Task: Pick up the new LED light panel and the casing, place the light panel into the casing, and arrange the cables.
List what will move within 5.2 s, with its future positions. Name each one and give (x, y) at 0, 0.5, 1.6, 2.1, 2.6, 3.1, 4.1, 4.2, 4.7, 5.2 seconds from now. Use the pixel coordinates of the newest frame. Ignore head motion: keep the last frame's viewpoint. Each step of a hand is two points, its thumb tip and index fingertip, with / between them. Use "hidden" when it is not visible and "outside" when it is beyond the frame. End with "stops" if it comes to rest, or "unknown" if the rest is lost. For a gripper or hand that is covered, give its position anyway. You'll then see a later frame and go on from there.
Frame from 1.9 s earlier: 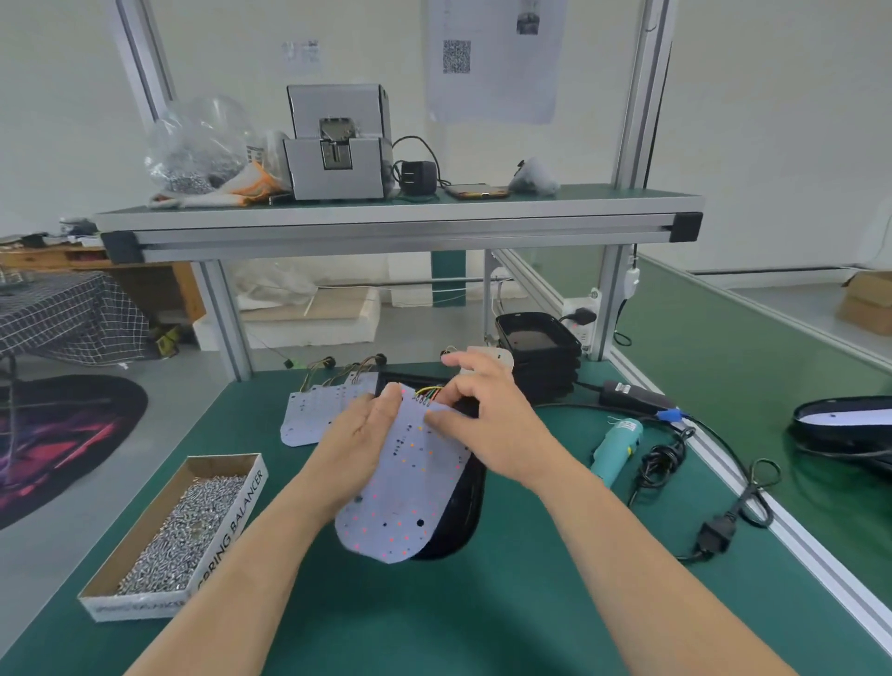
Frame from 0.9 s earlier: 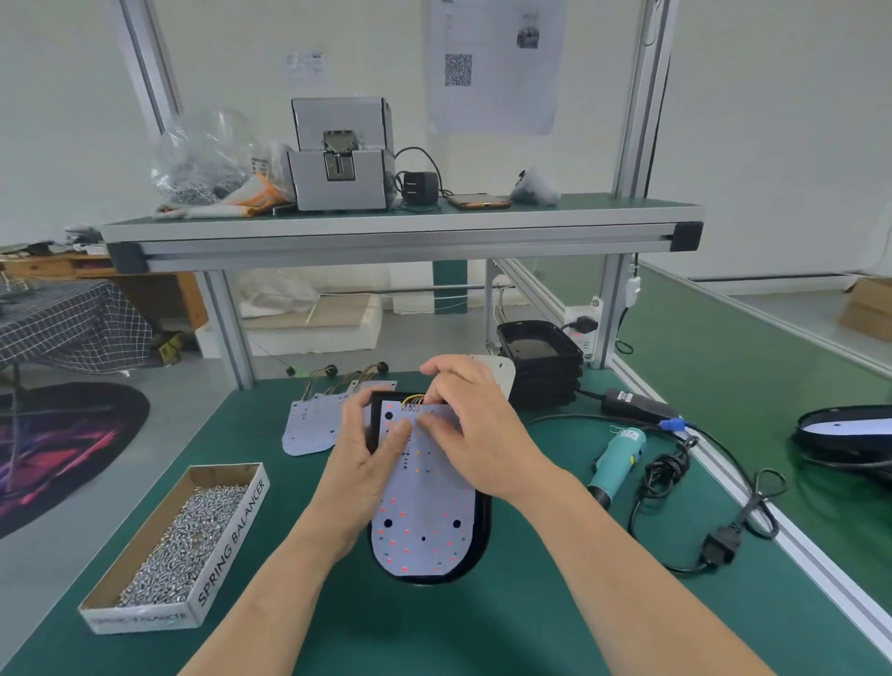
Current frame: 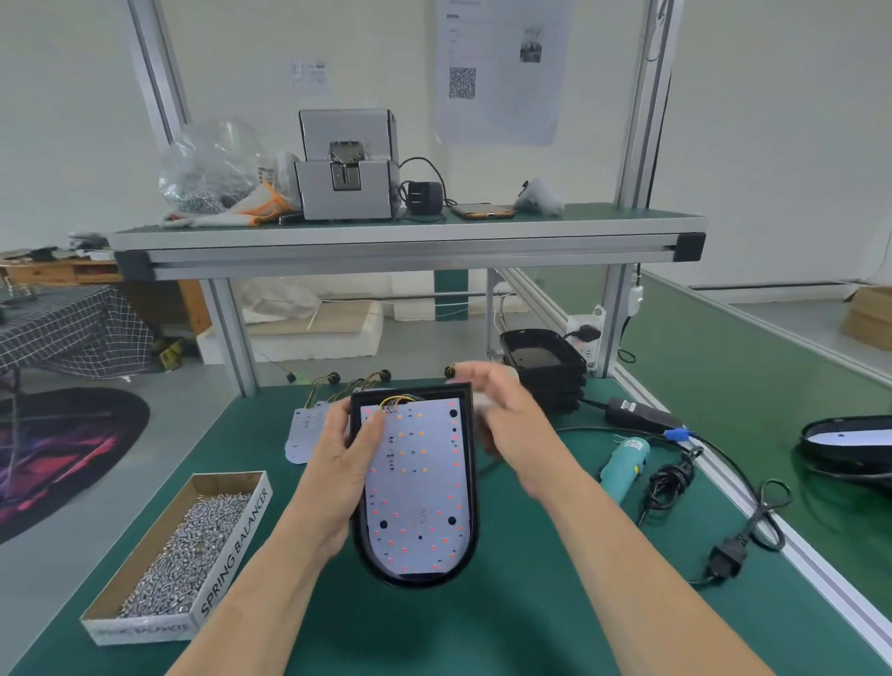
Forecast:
white LED light panel: (415, 485) (431, 508) (424, 498) (430, 512) hidden hidden hidden hidden hidden hidden
black plastic lamp casing: (415, 485) (428, 507) (424, 498) (415, 499) (402, 539) (428, 546) (426, 527) (430, 524) (439, 528) (455, 531)
left hand: (384, 408)/(386, 398) (423, 435)/(402, 409) (413, 445)/(400, 422) (392, 481)/(385, 462) (293, 508)/(349, 482) (443, 472)/(431, 489) (420, 475)/(412, 494) (426, 474)/(417, 493) (437, 476)/(444, 487) (445, 482)/(439, 506)
right hand: (475, 410)/(450, 380) (440, 479)/(422, 475) (458, 434)/(456, 434) (454, 490)/(432, 475) (431, 459)/(456, 476) (436, 457)/(454, 477) (425, 440)/(439, 473) (433, 433)/(447, 465) (444, 421)/(460, 456) (440, 420)/(446, 449)

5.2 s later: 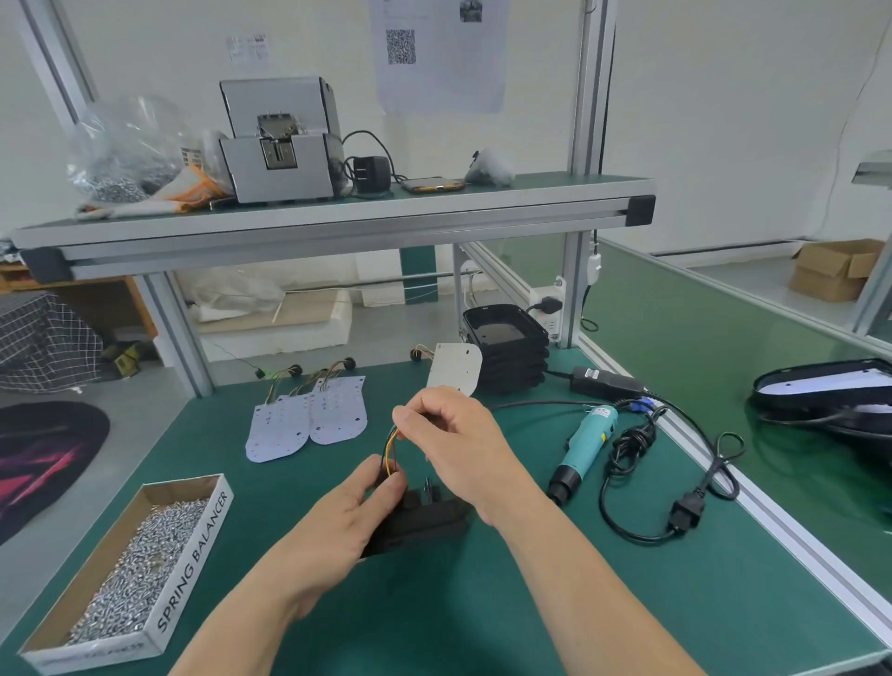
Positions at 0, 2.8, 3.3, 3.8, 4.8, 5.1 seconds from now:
white LED light panel: hidden hidden hidden hidden (386, 523) (400, 536)
black plastic lamp casing: (417, 516) (299, 475) (312, 475) (328, 487) (388, 523) (400, 533)
right hand: (394, 405)/(401, 434) (380, 397)/(377, 424) (391, 414)/(386, 427) (401, 422)/(388, 438) (394, 450)/(389, 441) (405, 457)/(401, 446)

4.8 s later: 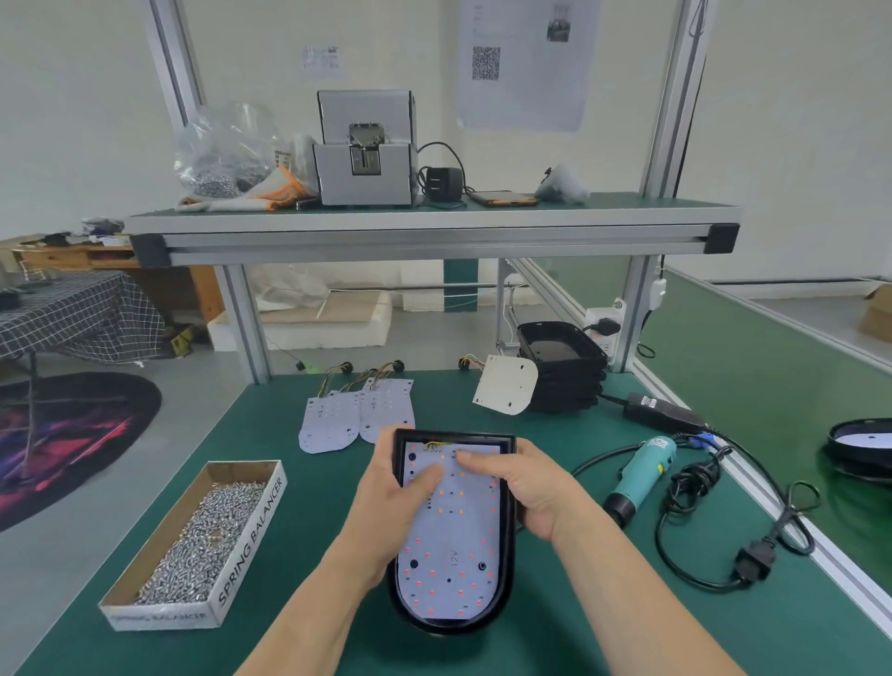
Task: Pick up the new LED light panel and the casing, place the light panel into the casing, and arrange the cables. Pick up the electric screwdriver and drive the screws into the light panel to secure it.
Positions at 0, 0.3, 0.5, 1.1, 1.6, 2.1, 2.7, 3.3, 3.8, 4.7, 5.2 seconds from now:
white LED light panel: (450, 531) (458, 545) (455, 550) (450, 544) (449, 543) (451, 542) (451, 542) (461, 542) stops
teal electric screwdriver: (640, 478) (640, 478) (640, 478) (640, 478) (640, 478) (640, 478) (640, 478) (634, 484) (640, 474) (612, 403) (612, 404)
left hand: (438, 463)/(433, 432) (441, 478)/(433, 450) (437, 484)/(425, 463) (297, 456)/(309, 467) (217, 530)/(228, 538) (206, 524)/(217, 527) (434, 469)/(444, 461) (472, 495)/(479, 479) (475, 488)/(484, 471) (483, 489)/(494, 488) (486, 485)/(495, 485)
right hand: (453, 458)/(447, 448) (460, 466)/(455, 455) (455, 476)/(456, 471) (471, 506)/(467, 501) (468, 508)/(465, 502) (467, 507)/(465, 499) (468, 506)/(466, 501) (619, 474)/(663, 455) (615, 453)/(627, 459) (578, 373)/(595, 384) (580, 370)/(595, 384)

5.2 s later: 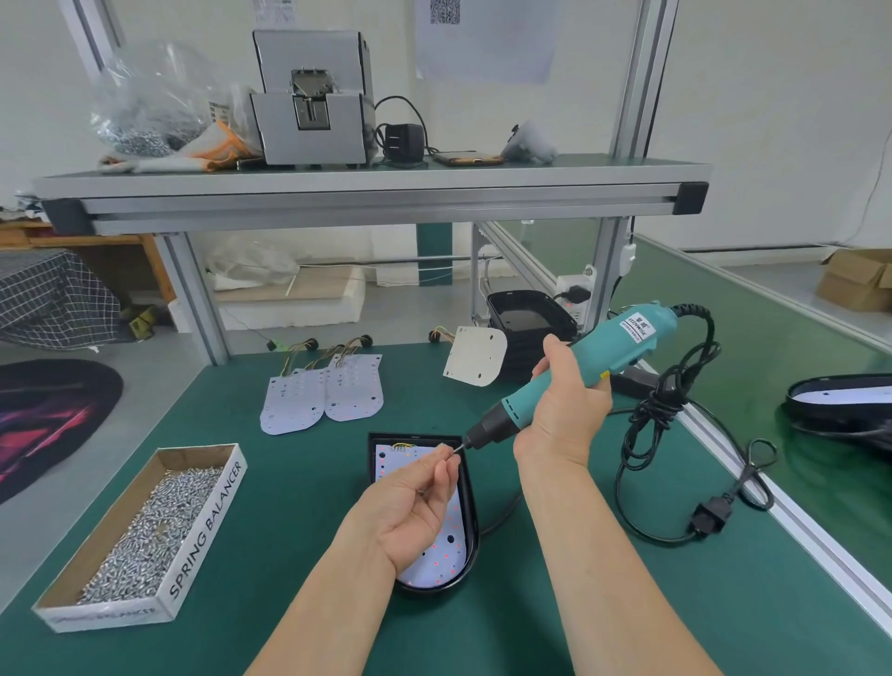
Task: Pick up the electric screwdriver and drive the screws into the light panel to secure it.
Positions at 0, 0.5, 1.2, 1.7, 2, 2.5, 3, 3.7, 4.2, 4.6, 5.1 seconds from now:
teal electric screwdriver: (578, 371) (584, 370) (573, 375) (544, 356) (511, 364) (503, 367) (489, 364) (534, 368) (589, 384) (594, 398) (608, 398)
left hand: (452, 460)/(461, 458) (452, 459)/(460, 457) (449, 451)/(453, 448) (391, 451)/(356, 493) (411, 480)/(384, 504) (406, 481)/(382, 495) (405, 480)/(381, 497) (389, 444)/(362, 485) (393, 462)/(401, 470) (421, 473)/(423, 472) (443, 479)/(445, 480)
right hand: (546, 337)/(561, 351) (549, 337)/(563, 353) (541, 346)/(553, 359) (512, 330)/(526, 345) (481, 344)/(493, 361) (475, 354)/(487, 368) (460, 356)/(474, 370) (497, 345)/(510, 361) (559, 342)/(572, 363) (564, 352)/(577, 373) (573, 351)/(585, 371)

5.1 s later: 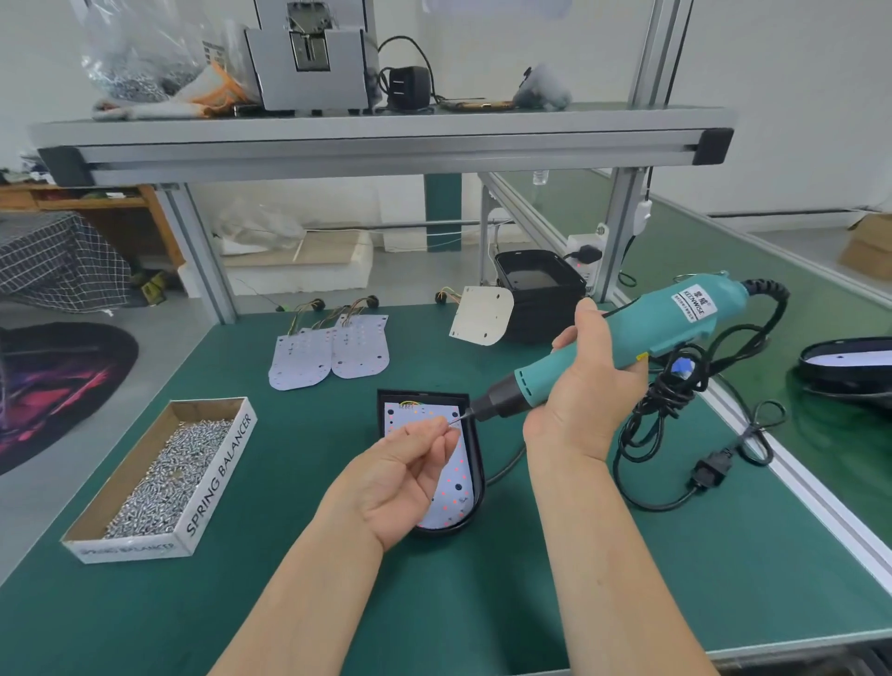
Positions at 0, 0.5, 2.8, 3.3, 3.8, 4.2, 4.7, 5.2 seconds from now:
teal electric screwdriver: (613, 346) (604, 351) (629, 368) (624, 365) (531, 380) (520, 373) (511, 378) (498, 377)
left hand: (446, 429)/(447, 430) (449, 420)/(455, 418) (459, 493)/(470, 486) (428, 448)/(426, 440) (389, 418)/(369, 467) (424, 470)/(418, 468) stops
right hand: (579, 302)/(591, 322) (577, 306)/(585, 325) (612, 323)/(624, 336) (607, 325)/(618, 340) (489, 352)/(496, 370) (480, 356)/(490, 376) (472, 362)/(484, 381) (455, 366)/(476, 394)

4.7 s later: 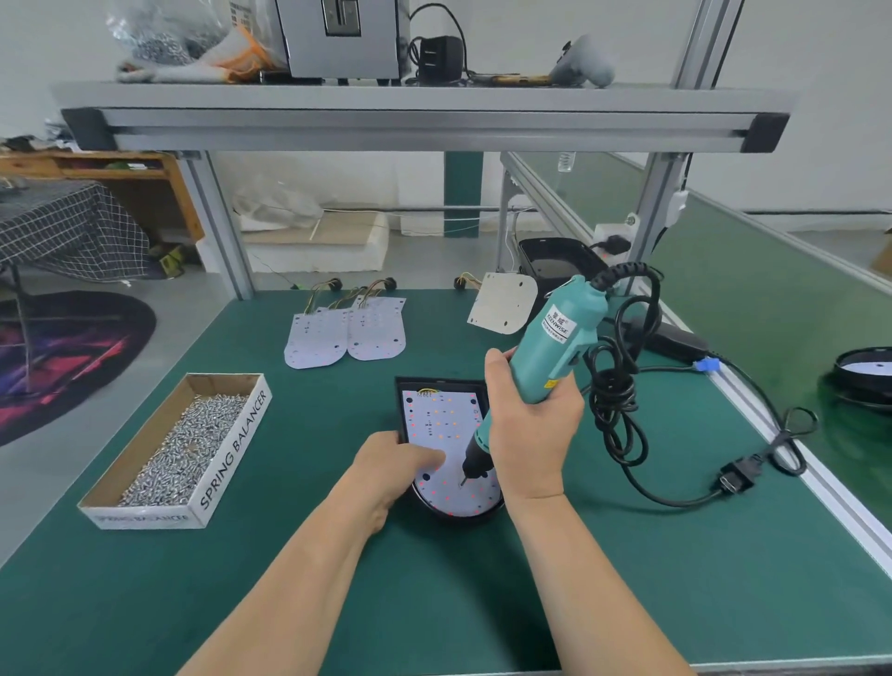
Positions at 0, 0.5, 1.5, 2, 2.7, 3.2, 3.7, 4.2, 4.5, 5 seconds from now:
teal electric screwdriver: (537, 369) (523, 368) (618, 352) (619, 336) (602, 337) (616, 337) (613, 322) (502, 296) (475, 303) (472, 299)
left hand: (436, 458)/(431, 456) (439, 458)/(434, 453) (383, 416)/(398, 406) (453, 409)/(450, 418) (442, 420)/(454, 434) (441, 411)/(466, 426) (396, 394)/(414, 422) (436, 440)/(430, 447) stops
right hand: (496, 350)/(508, 371) (479, 354)/(499, 384) (578, 311)/(588, 332) (573, 290)/(579, 313) (547, 306)/(552, 326) (562, 303)/(569, 325) (565, 285)/(574, 303) (468, 274)/(475, 288) (441, 286)/(453, 309) (436, 283)/(451, 305)

